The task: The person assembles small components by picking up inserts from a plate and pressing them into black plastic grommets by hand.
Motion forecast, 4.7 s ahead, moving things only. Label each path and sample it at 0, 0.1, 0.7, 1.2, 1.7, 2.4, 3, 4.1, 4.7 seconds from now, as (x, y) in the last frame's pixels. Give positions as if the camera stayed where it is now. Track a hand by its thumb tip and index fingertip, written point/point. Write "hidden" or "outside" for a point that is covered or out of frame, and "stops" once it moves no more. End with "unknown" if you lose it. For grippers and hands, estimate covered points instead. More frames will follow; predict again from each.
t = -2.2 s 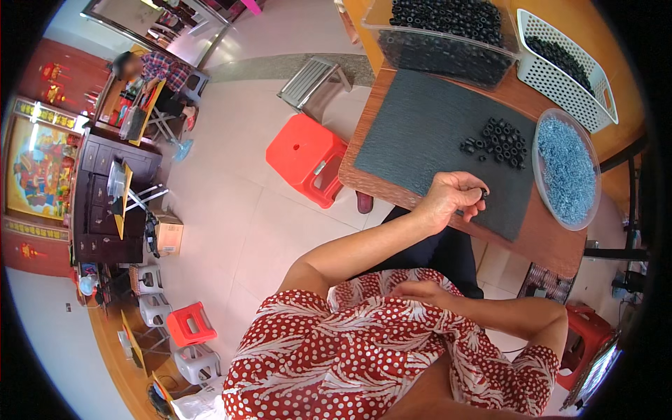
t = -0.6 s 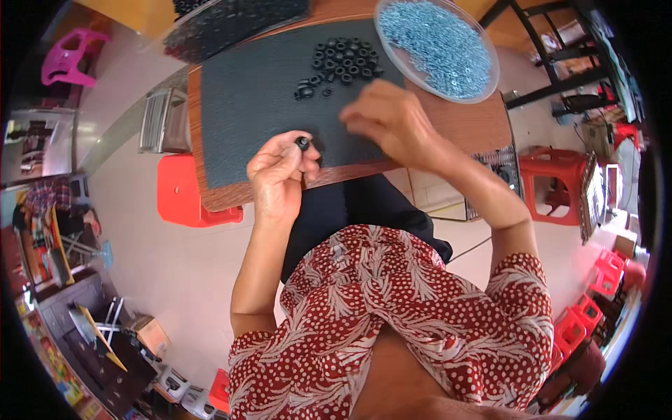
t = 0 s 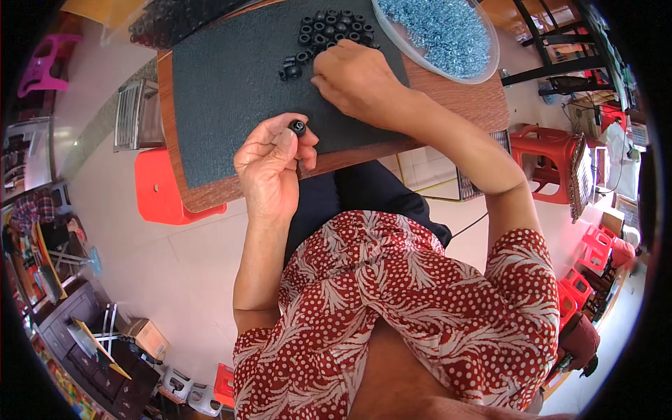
black plastic grommet: (297, 128) (301, 126) (325, 117) (331, 115) (340, 118) (342, 118) (341, 117) (349, 114) (353, 115)
small black plastic insert: (327, 91) (328, 94) (336, 113) (343, 112) (351, 109) (351, 114) (349, 114) hidden hidden
left hand: (290, 128)/(300, 117) (295, 126)/(304, 116) (323, 118)/(328, 107) (331, 117)/(336, 107) (339, 118)/(341, 108) (340, 118)/(342, 107) (344, 119)/(342, 107) (346, 115)/(350, 105) (349, 116)/(352, 104)
right hand: (322, 80)/(330, 75) (328, 89)/(331, 85) (347, 102)/(341, 105) (354, 105)/(345, 105) (360, 99)/(353, 101) (358, 107)/(354, 107) (357, 106)/(356, 108) (362, 106)/(362, 107) (372, 110)/(377, 106)

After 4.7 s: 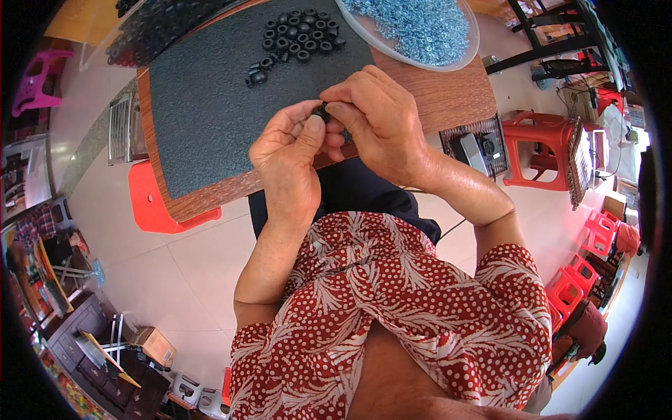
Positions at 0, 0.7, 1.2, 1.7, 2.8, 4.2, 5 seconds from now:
black plastic grommet: (319, 114) (336, 120) (334, 114) hidden (348, 140) (343, 118) (347, 111)
left hand: (315, 116)/(320, 103) (326, 116)/(334, 114) (321, 113)/(330, 112) (329, 109)/(337, 112) (345, 130)/(352, 133) (348, 124)/(345, 111) (343, 118)/(345, 107)
right hand: (338, 108)/(342, 103) (356, 128)/(351, 109) (336, 142)/(351, 111) (337, 138)/(361, 121) (351, 157)/(375, 137) (366, 130)/(377, 123) (363, 137)/(370, 122)

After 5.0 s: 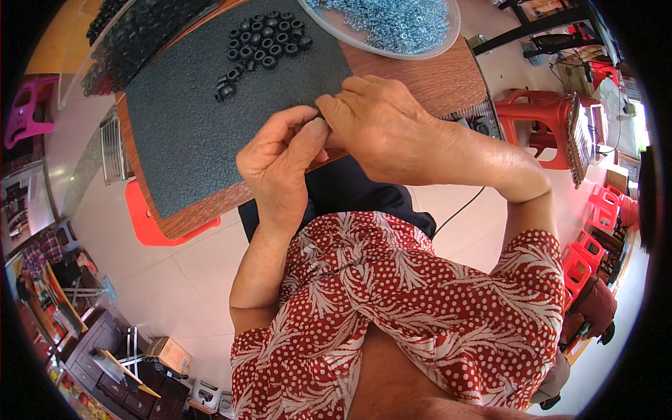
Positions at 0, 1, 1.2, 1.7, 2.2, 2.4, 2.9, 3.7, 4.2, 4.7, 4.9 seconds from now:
right hand: (340, 140)/(345, 124) (339, 137)/(343, 120) (339, 131)/(342, 115) (340, 122)/(343, 111) (337, 121)/(342, 112) (336, 124)/(339, 114) (338, 115)/(334, 111) (337, 122)/(335, 114) (338, 119)/(334, 112) (343, 114)/(334, 110) (342, 119)/(337, 112)

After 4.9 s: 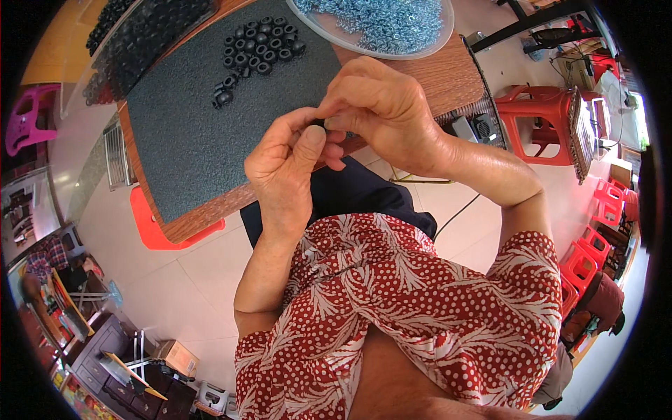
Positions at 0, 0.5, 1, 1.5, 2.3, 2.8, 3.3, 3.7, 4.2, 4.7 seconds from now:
black plastic grommet: (317, 125) (320, 121) (325, 127) (330, 132) (334, 137) hidden hidden hidden hidden hidden
black plastic grommet: (224, 98) (224, 98) (224, 98) (224, 98) (224, 98) (224, 98) hidden hidden hidden (274, 120)
left hand: (317, 126)/(323, 112) (308, 124)/(318, 116) (314, 119)/(324, 116) (317, 127)/(334, 125) (322, 130)/(339, 132) (214, 121)/(215, 109) (232, 110)/(222, 87) (233, 108)/(231, 89) (261, 123)/(267, 104) (271, 128)/(272, 110)
right hand: (337, 121)/(331, 114) (337, 134)/(331, 111) (327, 144)/(348, 124) (337, 142)/(360, 127) (344, 152)/(363, 137) outside unknown

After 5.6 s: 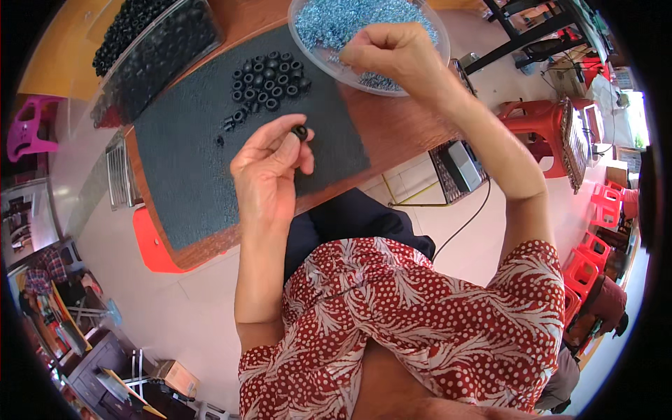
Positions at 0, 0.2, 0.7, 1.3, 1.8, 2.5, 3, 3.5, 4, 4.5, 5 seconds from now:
black plastic grommet: (299, 132) (305, 129) (309, 126) (263, 154) (261, 172) (248, 186) (278, 160) (291, 152) (302, 151) stops
small black plastic insert: (219, 141) (219, 141) (219, 141) (219, 141) (219, 141) (251, 144) (279, 147) (295, 145) (307, 147) (313, 148) (317, 151)
small bluish metal spring: (336, 58) (316, 118) (290, 134) (264, 152) (262, 169) (250, 182) (279, 156) (293, 148) hidden hidden hidden
small bluish metal spring: hidden (335, 140) (335, 140) (322, 143) hidden hidden hidden (287, 103) stops
left hand: (293, 135)/(295, 119) (297, 129)/(304, 114) (299, 126)/(304, 112) (257, 158)/(263, 137) (253, 176)/(261, 155) (241, 190)/(248, 170) (271, 162)/(277, 146) (287, 158)/(287, 138) (300, 155)/(299, 136) (307, 150)/(307, 136) (306, 150)/(309, 136)
right hand: (349, 54)/(353, 59) (330, 105)/(332, 107) (317, 116)/(320, 114) (346, 139)/(340, 135) (276, 113)/(261, 109) (228, 137)/(220, 129) (297, 146)/(284, 135) (311, 143)/(303, 132) (321, 146)/(313, 137) (323, 147)/(315, 141) (322, 146)/(320, 141)

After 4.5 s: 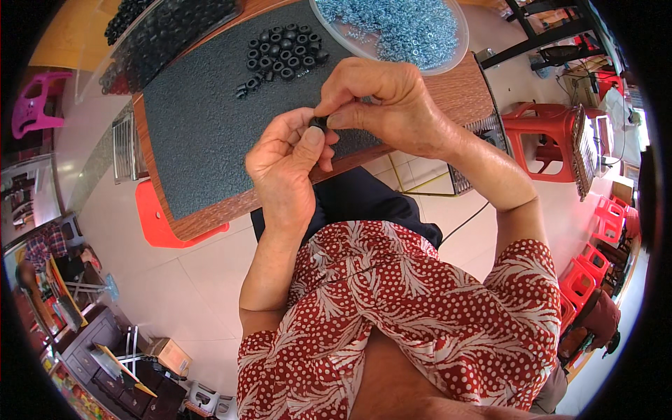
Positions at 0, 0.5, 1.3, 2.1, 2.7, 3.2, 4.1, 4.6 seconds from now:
black plastic grommet: (318, 124) (317, 125) (327, 129) (340, 133) (333, 139) (335, 144) (333, 139) (329, 140)
small black plastic insert: (323, 121) (327, 124) (333, 128) hidden hidden hidden hidden (337, 135)
left hand: (318, 124)/(318, 111) (316, 124)/(320, 111) (315, 126)/(323, 120) (325, 127)/(342, 128) (321, 128)/(338, 132) (329, 135)/(341, 141) (323, 128)/(335, 138) (319, 133)/(330, 136)
right hand: (334, 122)/(326, 114) (333, 121)/(331, 115) (339, 142)/(332, 106) (347, 144)/(371, 130) (341, 156)/(369, 137) (355, 155)/(367, 141) (349, 154)/(361, 142) (349, 148)/(354, 137)

